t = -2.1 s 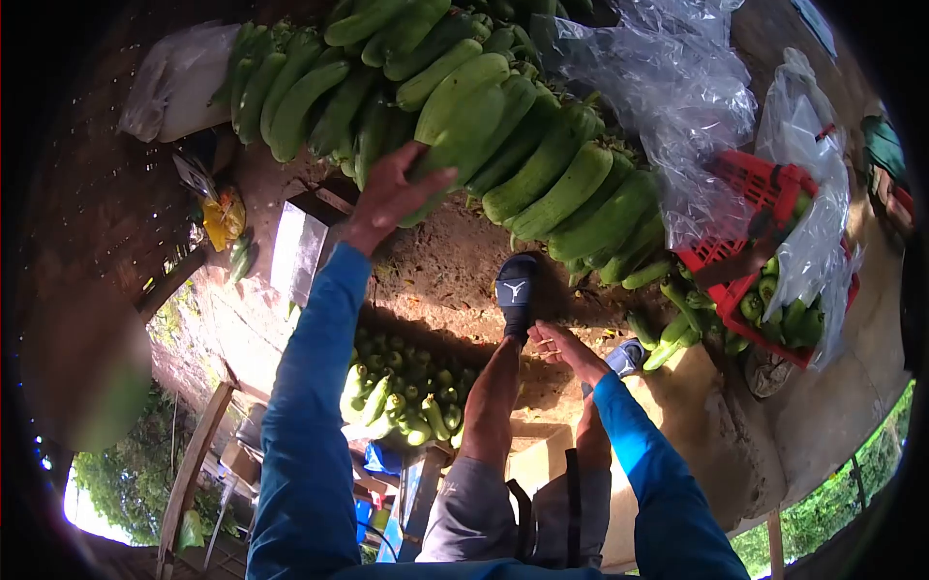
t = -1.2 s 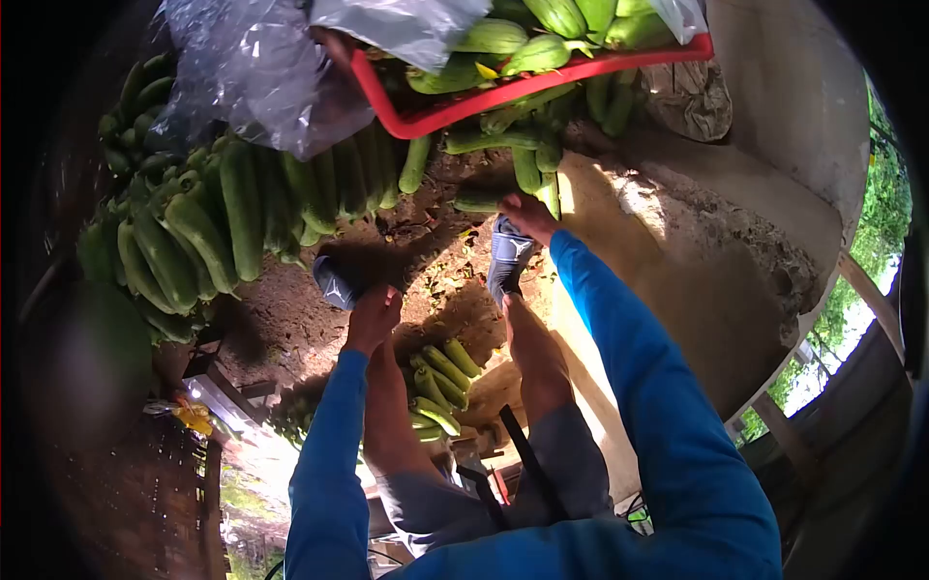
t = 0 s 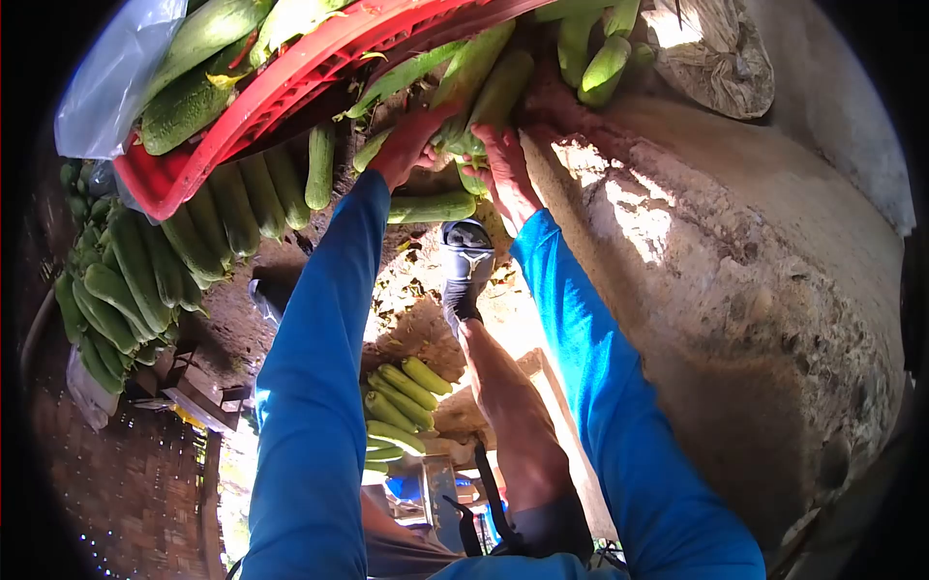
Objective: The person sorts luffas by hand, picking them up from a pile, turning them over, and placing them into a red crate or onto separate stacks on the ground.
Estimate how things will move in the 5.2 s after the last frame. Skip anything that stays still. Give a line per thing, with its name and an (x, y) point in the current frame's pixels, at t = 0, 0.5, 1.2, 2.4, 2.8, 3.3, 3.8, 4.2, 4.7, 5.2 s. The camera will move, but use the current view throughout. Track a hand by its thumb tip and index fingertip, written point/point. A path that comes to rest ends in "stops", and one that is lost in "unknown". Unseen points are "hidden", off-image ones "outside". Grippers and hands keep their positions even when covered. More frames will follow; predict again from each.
long pale green luffa: (466, 81) (346, 268) (178, 414) (326, 484) hidden hidden hidden hidden hidden hidden
straight green luffa: (496, 99) (380, 287) (229, 410) (127, 291) (123, 292) (123, 292) hidden hidden hidden hidden
long slender luffa: (404, 77) (404, 77) (404, 77) (404, 77) (404, 77) (404, 77) (404, 77) (404, 77) (443, 57) (299, 256)
left hand: (452, 101)/(456, 121) (341, 325)/(351, 321) (194, 455)/(200, 441) (316, 486)/(325, 478) (298, 475)/(318, 474) (253, 383)/(265, 383) (339, 190)/(328, 179) (391, 129)/(362, 105) (422, 120)/(386, 99) (339, 311)/(348, 301)
right hand: (478, 122)/(478, 118) (378, 332)/(380, 309) (258, 444)/(267, 419) (137, 310)/(170, 294) (164, 335)/(199, 334) (339, 305)/(372, 316) (440, 131)/(458, 111) (432, 154)/(457, 127) (453, 105)/(469, 104) (426, 193)/(427, 203)

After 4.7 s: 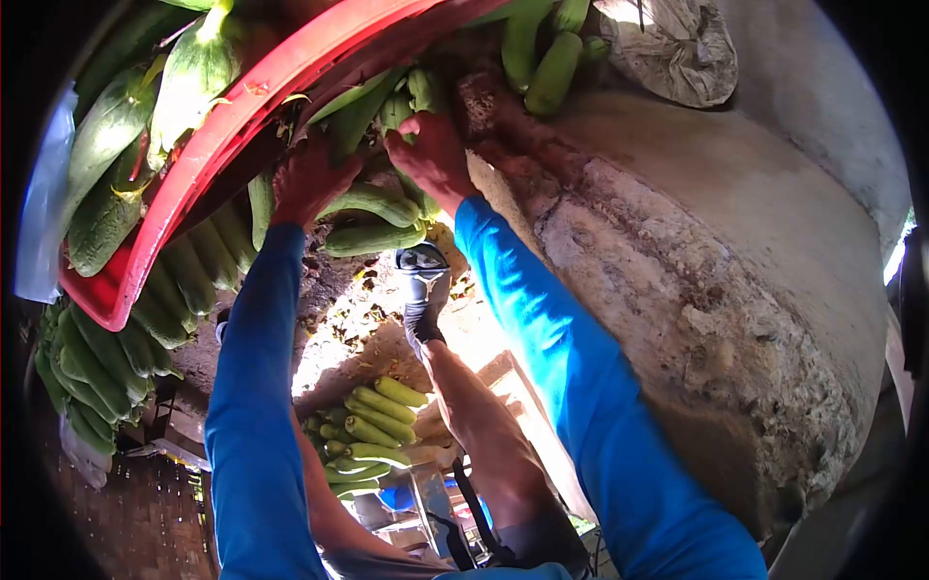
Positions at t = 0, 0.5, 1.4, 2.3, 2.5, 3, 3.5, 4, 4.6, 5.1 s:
long slender luffa: (353, 123) (300, 315) (267, 534) (341, 500) (335, 501) hidden hidden hidden hidden hidden
plump striped luffa: (395, 113) (395, 113) (395, 113) (395, 113) (395, 113) (395, 113) (381, 170) (322, 279) (304, 457) (322, 518)
left hand: (358, 153)/(320, 132) (302, 370)/(310, 354) (296, 563)/(292, 552) (337, 509)/(341, 497) (336, 497)/(338, 492) (307, 360)/(306, 342) (358, 320)/(360, 323) (360, 322)/(314, 286) (313, 488)/(313, 474) (329, 525)/(323, 529)
right hand: (388, 136)/(406, 130) (370, 236)/(373, 243) (349, 358)/(363, 341) (401, 311)/(428, 298) (424, 286)/(444, 268) (361, 134)/(376, 106) (334, 158)/(336, 115) (286, 269)/(260, 226) (295, 363)/(301, 335) (381, 256)/(396, 227)

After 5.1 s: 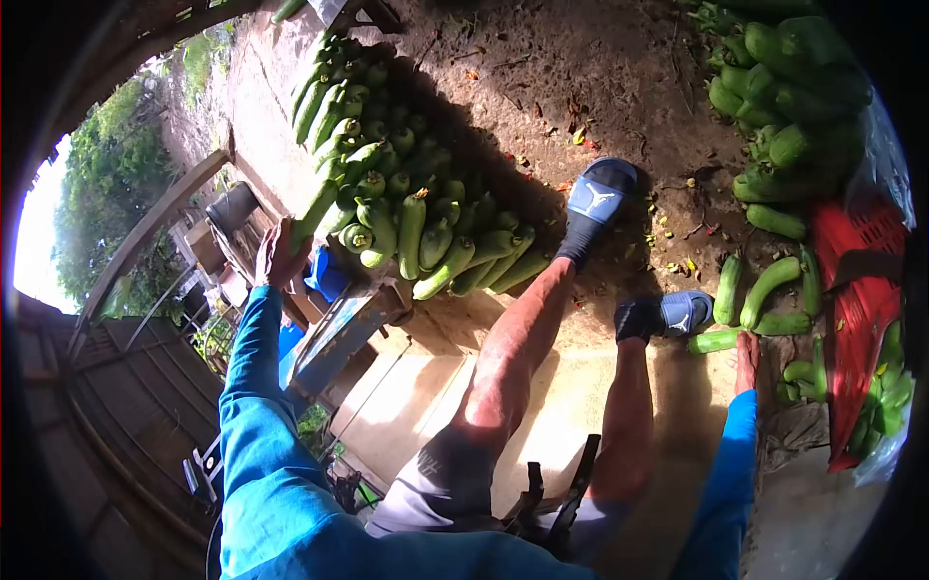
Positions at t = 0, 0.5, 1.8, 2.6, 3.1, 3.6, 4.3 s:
plump striped luffa: (312, 215) (329, 200) hidden hidden hidden hidden hidden
short pale luffa: (777, 222) (777, 222) (777, 222) (777, 222) (785, 254) (782, 305) (754, 313)
tapered dark green luffa: (810, 280) (810, 280) (810, 280) (810, 280) (810, 280) (785, 307) (756, 300)
left hand: (309, 233)/(294, 223) (320, 185)/(315, 166) unknown
right hand: (743, 331)/(742, 324) (747, 308)/(764, 311) (767, 320)/(770, 319) (775, 323)/(771, 331) (770, 320)/(786, 329) (800, 335)/(794, 318) (781, 300)/(785, 300)

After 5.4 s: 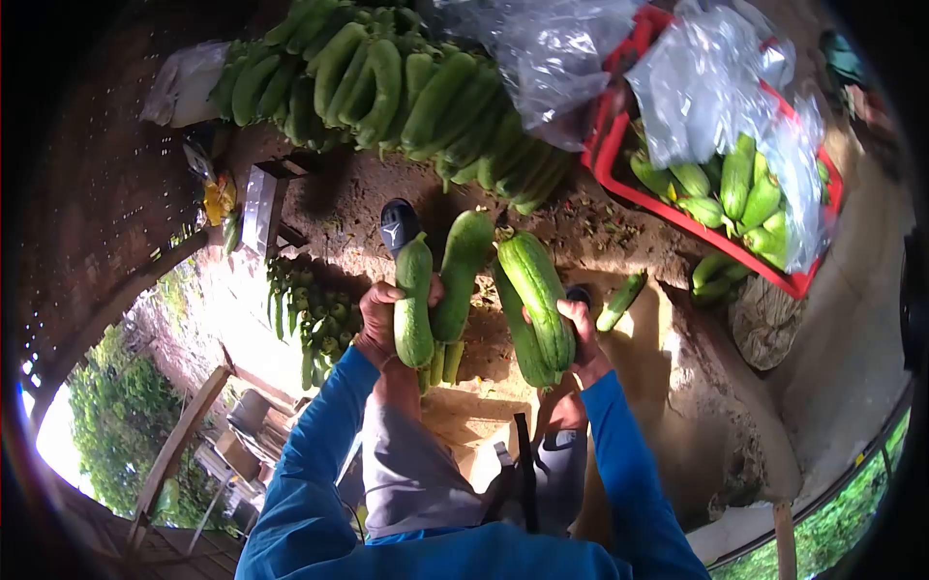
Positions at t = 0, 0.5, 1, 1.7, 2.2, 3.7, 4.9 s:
short pale luffa: (414, 302) (260, 208) (284, 63) (257, 31) (257, 31) hidden hidden
tapered dark green luffa: (460, 273) (307, 164) (285, 107) (249, 154) (223, 88) hidden hidden
thick ribbed luffa: (539, 297) (288, 185) (272, 122) (220, 106) (210, 84) (278, 15) hidden
slim ridged luffa: (520, 333) (338, 235) (308, 174) (280, 104) (240, 119) hidden hidden
left hand: (398, 290)/(434, 278) (250, 217)/(280, 189) (272, 67)/(281, 59) (226, 153)/(238, 144) (208, 87)/(214, 83) outside/(303, 0) (289, 106)/(291, 99)
right hand: (562, 297)/(529, 298) (319, 196)/(327, 199) (298, 128)/(314, 132) (232, 110)/(261, 106) (211, 99)/(231, 88) (301, 187)/(309, 191) (496, 270)/(496, 282)

